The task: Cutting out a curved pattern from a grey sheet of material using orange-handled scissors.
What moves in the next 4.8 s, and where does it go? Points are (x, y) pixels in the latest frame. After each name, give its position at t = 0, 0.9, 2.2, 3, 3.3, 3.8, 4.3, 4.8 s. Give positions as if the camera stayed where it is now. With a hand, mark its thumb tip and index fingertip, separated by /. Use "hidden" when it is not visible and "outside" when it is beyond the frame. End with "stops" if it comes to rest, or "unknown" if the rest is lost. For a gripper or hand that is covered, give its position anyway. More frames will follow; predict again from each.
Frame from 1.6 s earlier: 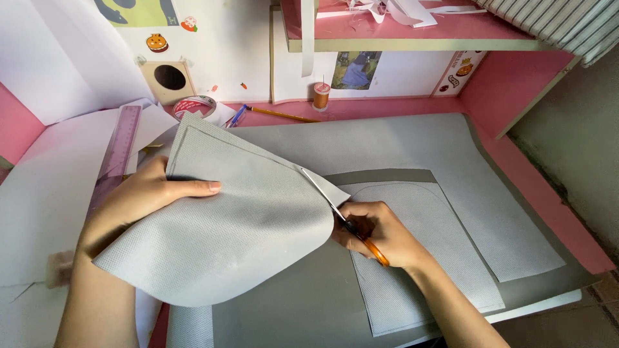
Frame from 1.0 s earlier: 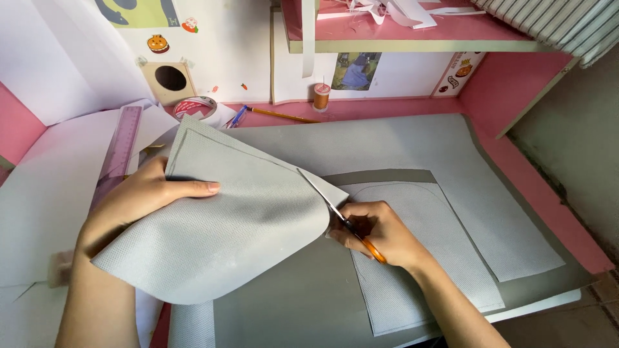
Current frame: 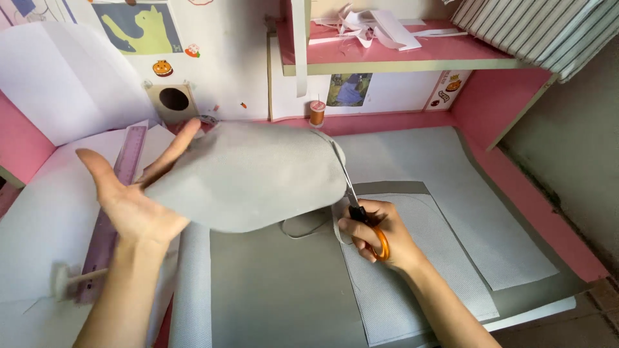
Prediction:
grey textured fabric piece: (253, 176) (261, 187) (248, 168) (237, 175) (242, 178) (244, 185) (248, 188) (248, 190)
orange-handled scissors: (357, 210) (343, 215) (356, 212) (354, 210) (356, 209) stops
left hand: (77, 152)/(139, 129) (232, 186)/(213, 177) (231, 179)/(221, 154) (238, 193)/(237, 182) (247, 199)/(242, 176) (253, 206)/(243, 186) (258, 208)/(249, 190) (259, 210)/(250, 190)
right hand: (338, 223)/(358, 233) (330, 226)/(338, 231) (340, 223)/(341, 226) (339, 219)/(344, 228) (340, 217)/(343, 224) stops

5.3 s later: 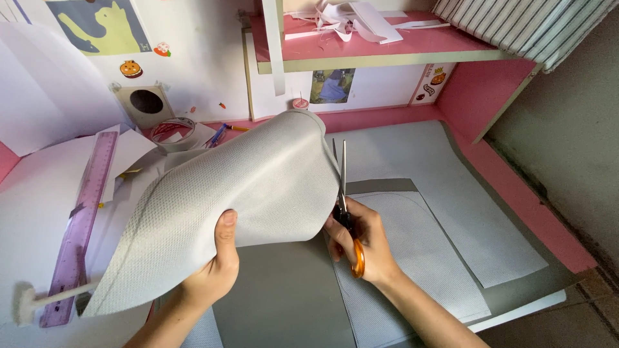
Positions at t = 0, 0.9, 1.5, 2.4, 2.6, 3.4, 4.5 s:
grey textured fabric piece: (221, 197) (218, 197) (216, 198) (213, 197) (213, 197) (209, 192) (209, 192)
left hand: (233, 219)/(220, 196) (232, 217)/(218, 197) (231, 216)/(217, 197) (228, 217)/(213, 196) (227, 217)/(213, 195) (214, 211)/(204, 189) (215, 209)/(205, 188)

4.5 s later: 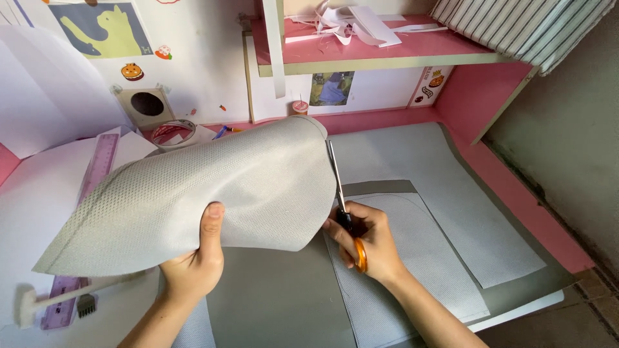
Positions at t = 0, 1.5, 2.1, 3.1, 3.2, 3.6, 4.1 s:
grey textured fabric piece: (211, 193) (237, 205) (238, 205) (230, 204) (228, 203) (202, 175) (166, 161)
orange-handled scissors: (344, 213) (335, 217) (335, 217) (336, 214) (339, 210) (339, 204) (346, 250)
left hand: (216, 210)/(207, 189) (240, 226)/(223, 204) (239, 226)/(225, 205) (233, 224)/(218, 204) (233, 223)/(216, 201) (201, 192)/(195, 176) (161, 172)/(149, 167)
right hand: (322, 223)/(329, 231) (321, 226)/(313, 222) (320, 225)/(317, 228) (318, 220)/(321, 232) (323, 215)/(329, 229) (313, 213)/(348, 202) (341, 200)/(338, 192)

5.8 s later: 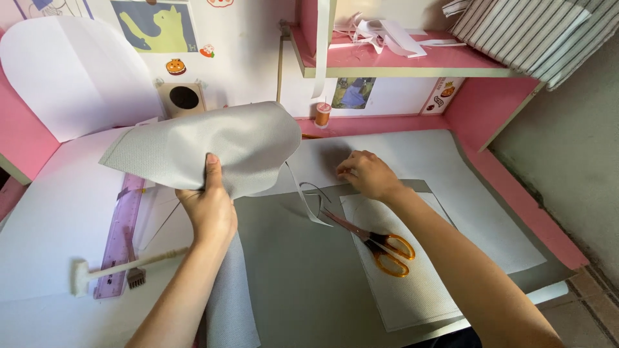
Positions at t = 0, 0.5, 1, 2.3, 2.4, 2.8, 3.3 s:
grey textured fabric piece: (211, 149) (209, 148) (211, 147) (230, 183) (232, 182) (244, 189) (243, 197)
orange-handled scissors: (371, 240) (371, 240) (371, 240) (371, 238) (370, 236) (392, 230) (336, 166)
left hand: (210, 156)/(200, 152) (209, 157)/(200, 151) (212, 157)/(202, 153) (210, 186)/(199, 179) (213, 183)/(200, 173) (233, 185)/(197, 181) (238, 199)/(215, 182)
right hand: (343, 176)/(341, 173) (349, 198)/(350, 200) (346, 201)/(346, 200) (407, 264)/(402, 258) (402, 259)/(394, 248) (407, 250)/(399, 235) (335, 179)/(333, 167)

